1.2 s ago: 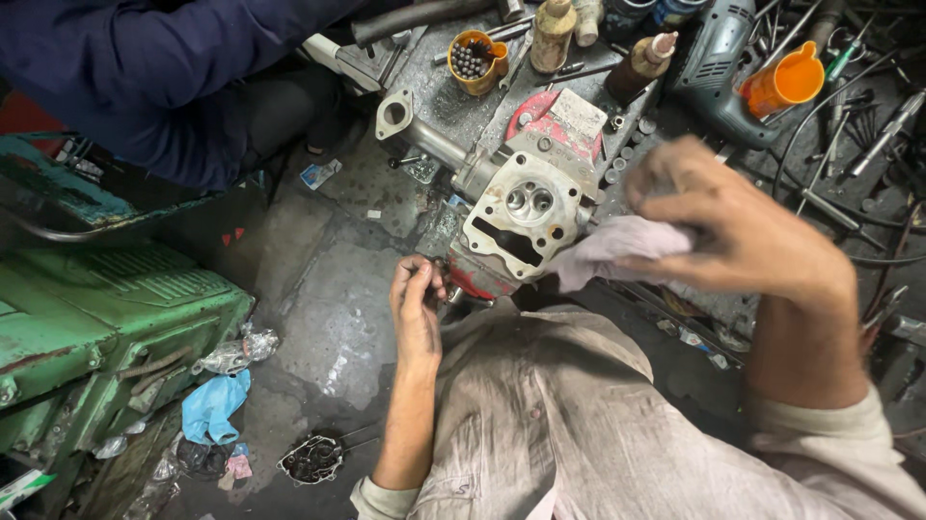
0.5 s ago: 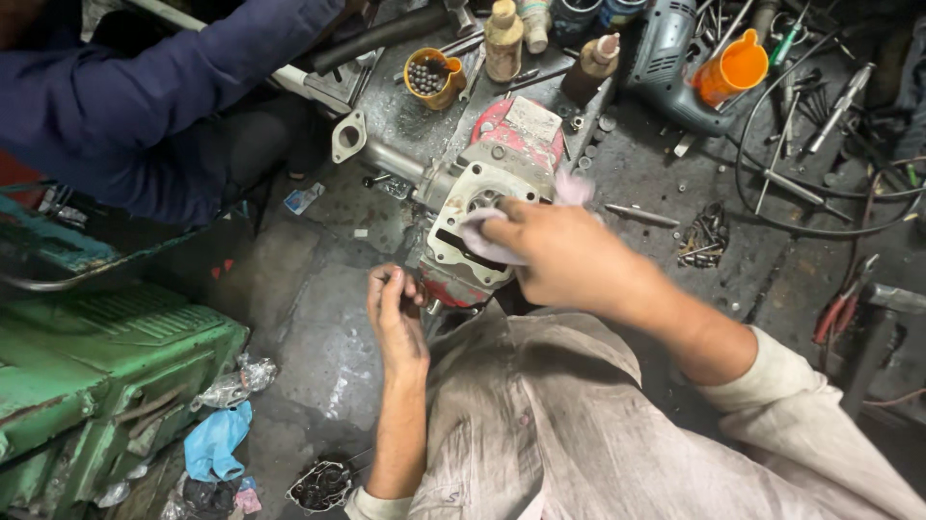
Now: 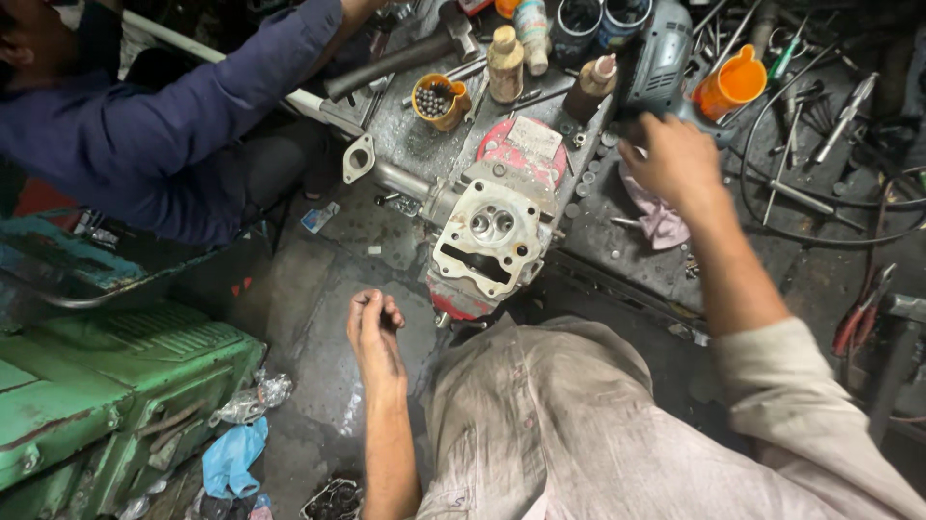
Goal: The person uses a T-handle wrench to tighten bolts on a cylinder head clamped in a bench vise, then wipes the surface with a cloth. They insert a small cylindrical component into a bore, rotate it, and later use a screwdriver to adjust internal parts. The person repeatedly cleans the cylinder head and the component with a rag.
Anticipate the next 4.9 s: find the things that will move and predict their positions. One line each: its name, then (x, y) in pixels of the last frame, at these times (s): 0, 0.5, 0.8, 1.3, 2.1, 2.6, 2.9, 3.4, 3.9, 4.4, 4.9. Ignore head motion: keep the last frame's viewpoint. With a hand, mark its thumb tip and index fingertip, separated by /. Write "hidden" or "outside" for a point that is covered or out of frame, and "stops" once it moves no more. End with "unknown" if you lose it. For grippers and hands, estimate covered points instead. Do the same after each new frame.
pale pink cloth rag: (658, 217) (658, 217) (658, 217) (642, 189) (679, 234) (678, 233) (671, 256) (617, 244) (613, 238) (651, 258) (624, 299)
steel engine valve with thin stem: hidden hidden hidden (595, 303) (626, 274) (637, 237) (641, 242) (634, 241) (641, 247) (645, 243) (599, 273)
left hand: (375, 295)/(379, 296) (517, 342)/(511, 331) (596, 316)/(595, 252) (602, 309)/(621, 293) (608, 282)/(619, 279) (645, 264)/(638, 262) (644, 276)/(642, 272) (642, 275)/(642, 273) (635, 305)/(662, 290) (615, 317)/(629, 309) (603, 330)/(613, 305)
right hand: (614, 151)/(638, 133) (624, 146)/(628, 138) (630, 313)/(617, 298) (642, 185)/(661, 163) (700, 218)/(688, 208) (672, 219)/(632, 211) (636, 236)/(624, 203) (634, 282)/(611, 274) (628, 284)/(617, 268) (662, 295)/(608, 240) (603, 334)/(591, 299)

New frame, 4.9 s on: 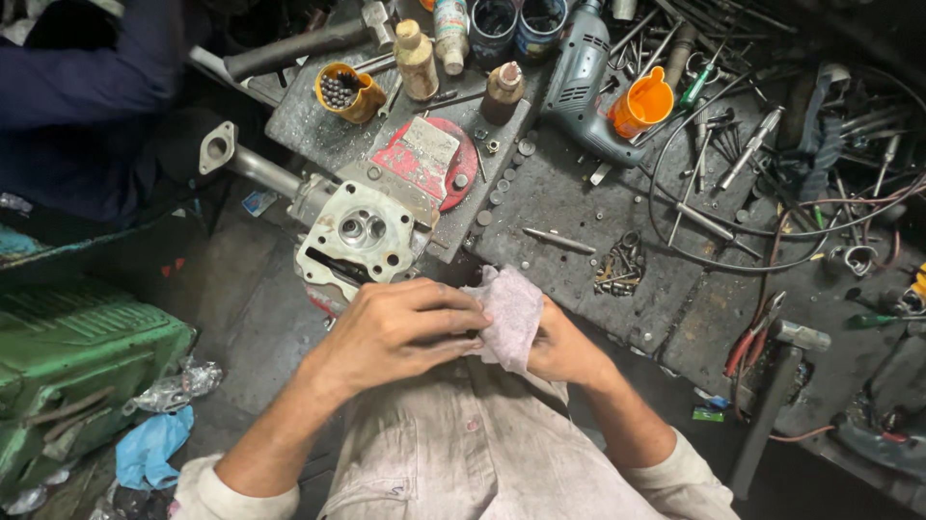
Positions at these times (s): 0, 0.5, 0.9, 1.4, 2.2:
pale pink cloth rag: (508, 315) (544, 297) (502, 278) (589, 214) (529, 194)
steel engine valve with thin stem: (469, 290) (396, 327) (520, 299) (515, 284) hidden
left hand: (468, 349)/(479, 324) (366, 356)/(357, 315) (496, 325)/(490, 300) (490, 325)/(478, 295) (345, 323)/(323, 275)
right hand: (491, 348)/(482, 312) (541, 344)/(519, 336) (500, 319)/(502, 226) (575, 225)/(580, 185) (455, 273)/(453, 230)

